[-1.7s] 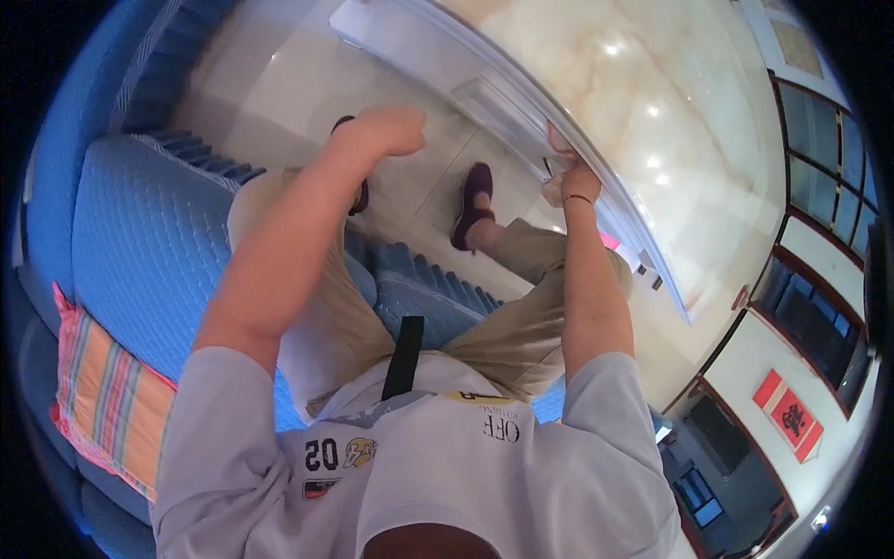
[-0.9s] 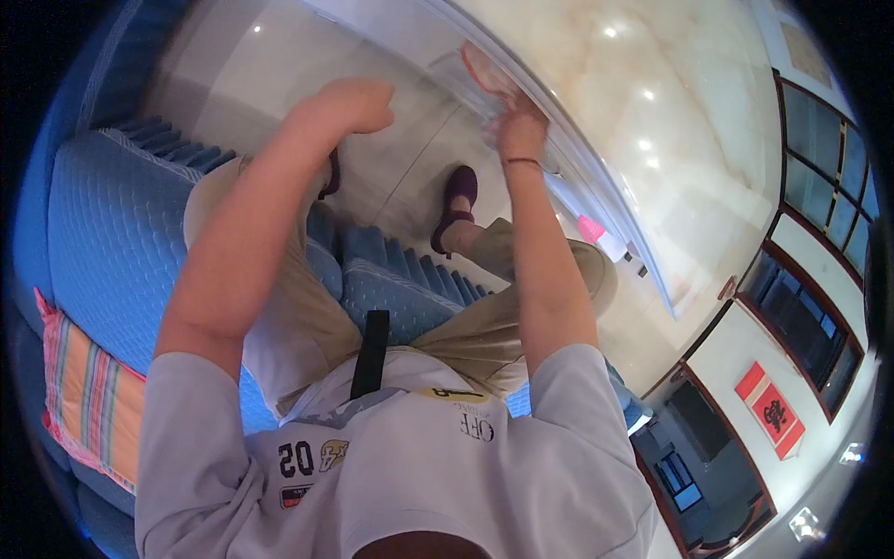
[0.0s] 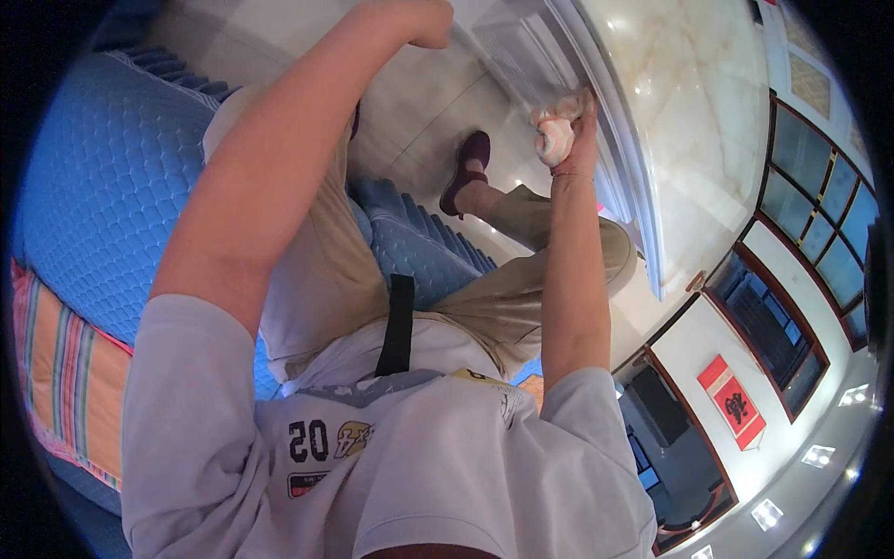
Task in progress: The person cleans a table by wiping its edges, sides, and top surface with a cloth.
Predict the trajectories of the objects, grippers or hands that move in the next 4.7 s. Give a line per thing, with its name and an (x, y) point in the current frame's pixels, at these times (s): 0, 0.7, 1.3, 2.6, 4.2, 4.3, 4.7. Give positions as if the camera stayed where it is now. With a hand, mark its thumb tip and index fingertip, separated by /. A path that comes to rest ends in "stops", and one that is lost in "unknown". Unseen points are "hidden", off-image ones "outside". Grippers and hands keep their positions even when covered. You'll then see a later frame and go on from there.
orange and white cloth: (556, 133) (565, 119) (567, 113) (528, 14) (603, 119) (596, 101) (532, 1)
left hand: (430, 41)/(420, 35) (429, 30)/(424, 32) (428, 31)/(422, 33) (428, 28)/(424, 28) (440, 28)/(438, 25) (441, 27)/(442, 26) (448, 30)/(440, 25)
right hand: (589, 105)/(581, 94) (601, 104)/(593, 99) (596, 104)/(592, 96) outside (611, 105)/(607, 94) (603, 86)/(596, 80) outside

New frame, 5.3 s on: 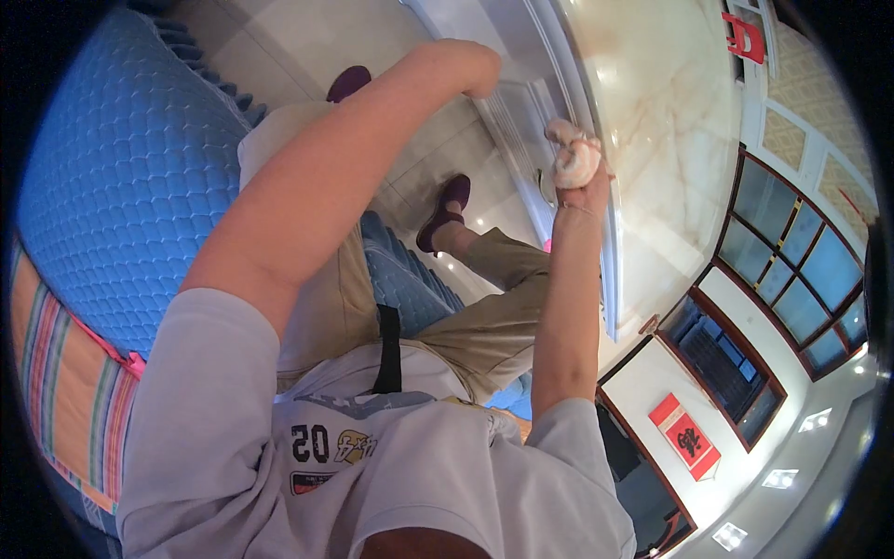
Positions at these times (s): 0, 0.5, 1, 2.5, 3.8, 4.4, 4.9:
orange and white cloth: (576, 158) (534, 71) (579, 169) (514, 59) (567, 184) (573, 198) (588, 265)
left hand: (472, 85)/(464, 81) (470, 88)/(463, 76) (469, 84)/(462, 78) (450, 83)/(446, 79) (466, 78)/(458, 67) (650, 158)/(645, 146) (648, 145)/(642, 133)
right hand: (589, 143)/(585, 131) (562, 54)/(555, 48) (580, 159)/(576, 143) (542, 46)/(533, 36) (592, 185)/(587, 174) (596, 209)/(600, 212) (606, 269)/(609, 270)

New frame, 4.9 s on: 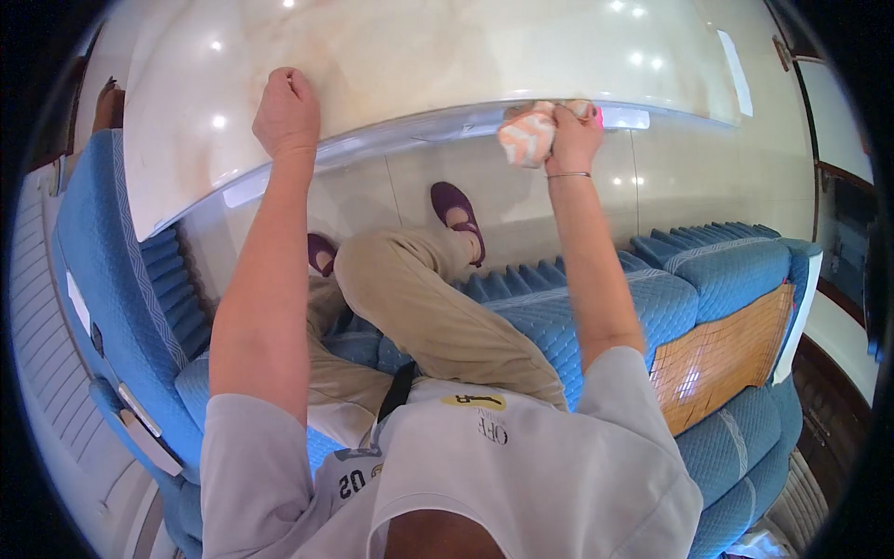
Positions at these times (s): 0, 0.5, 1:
orange and white cloth: (529, 134) (430, 155) (488, 136)
right hand: (552, 107)/(561, 102) (453, 116)/(459, 110) (520, 110)/(526, 107)

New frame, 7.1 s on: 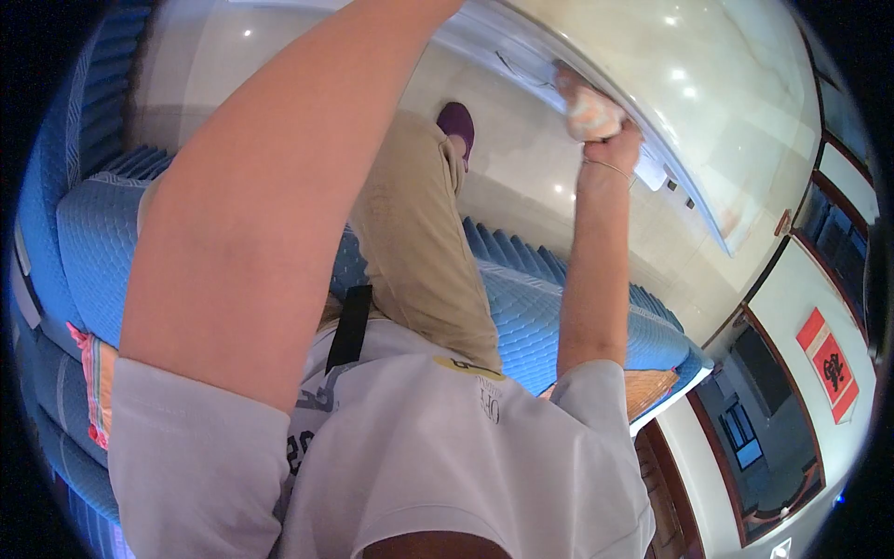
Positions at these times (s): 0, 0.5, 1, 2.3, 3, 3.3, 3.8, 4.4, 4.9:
orange and white cloth: hidden hidden hidden (602, 136) (426, 5) (399, 7) (486, 55) (585, 117) (602, 137)

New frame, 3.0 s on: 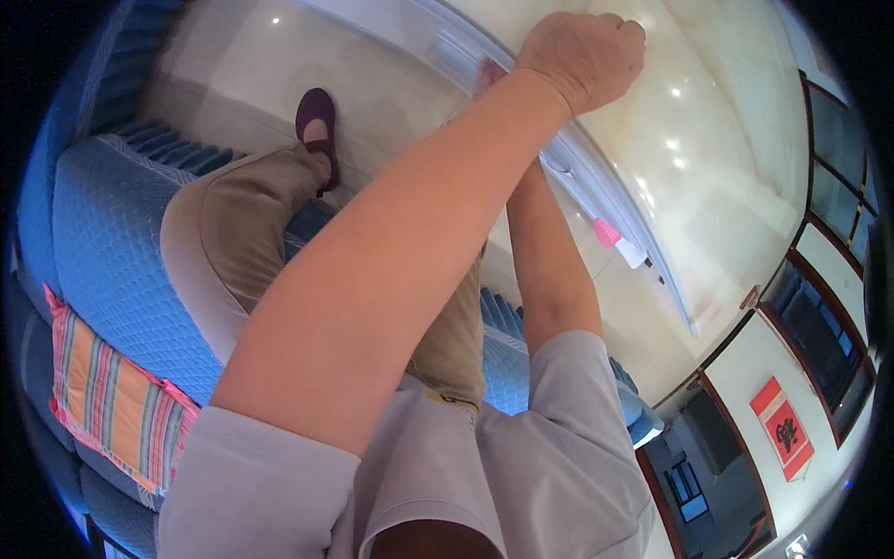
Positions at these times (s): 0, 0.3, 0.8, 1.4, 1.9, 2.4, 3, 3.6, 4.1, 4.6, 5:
orange and white cloth: (489, 75) (463, 68) (525, 136) (591, 204) (601, 222) (575, 175) (561, 173) (574, 200) (528, 144) (569, 199) (554, 181)
left hand: (628, 56)/(614, 50) (621, 54)/(611, 50) (639, 42)/(620, 38) stops
right hand: (469, 65)/(483, 55) (456, 47)/(471, 36) (544, 82)/(558, 73) (626, 172)/(637, 167) (646, 202)/(650, 202) (623, 180)/(625, 169) (634, 187)/(616, 163) (623, 202)/(612, 189) (554, 152)/(552, 135) (616, 206)/(604, 192) (598, 185)/(585, 169)

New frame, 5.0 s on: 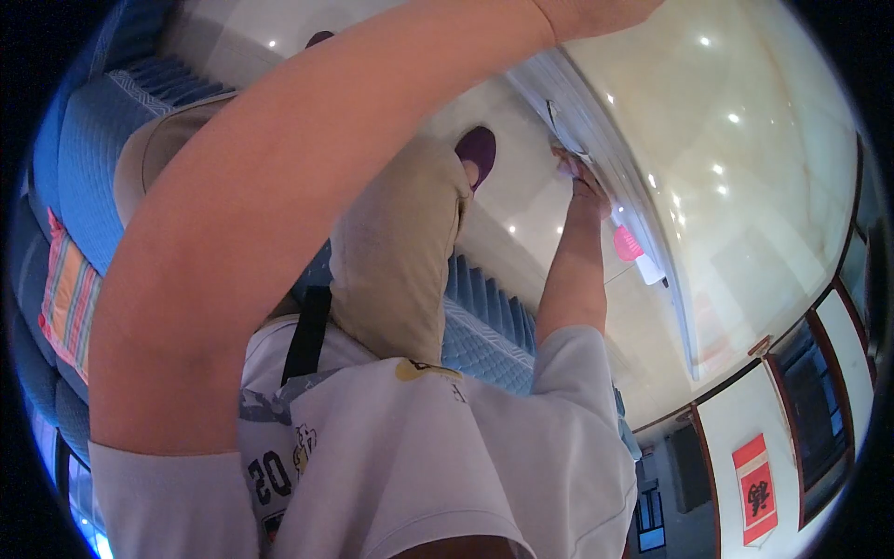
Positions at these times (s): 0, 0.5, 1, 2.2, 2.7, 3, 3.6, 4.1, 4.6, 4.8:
orange and white cloth: (574, 166) (533, 102) (557, 132) (417, 24) (437, 40) (406, 17) (414, 32) (417, 31) (421, 34) (422, 42)
left hand: outside outside outside outside outside outside outside (591, 29)/(581, 22) (578, 18)/(568, 10) (576, 19)/(565, 10)
right hand: (624, 181)/(613, 160) (563, 94)/(544, 65) (593, 150)/(585, 130) (434, 20)/(430, 7) (464, 22)/(450, 16) outside (438, 6)/(426, 6) (438, 10)/(426, 9) (444, 12)/(433, 11) (447, 18)/(438, 18)

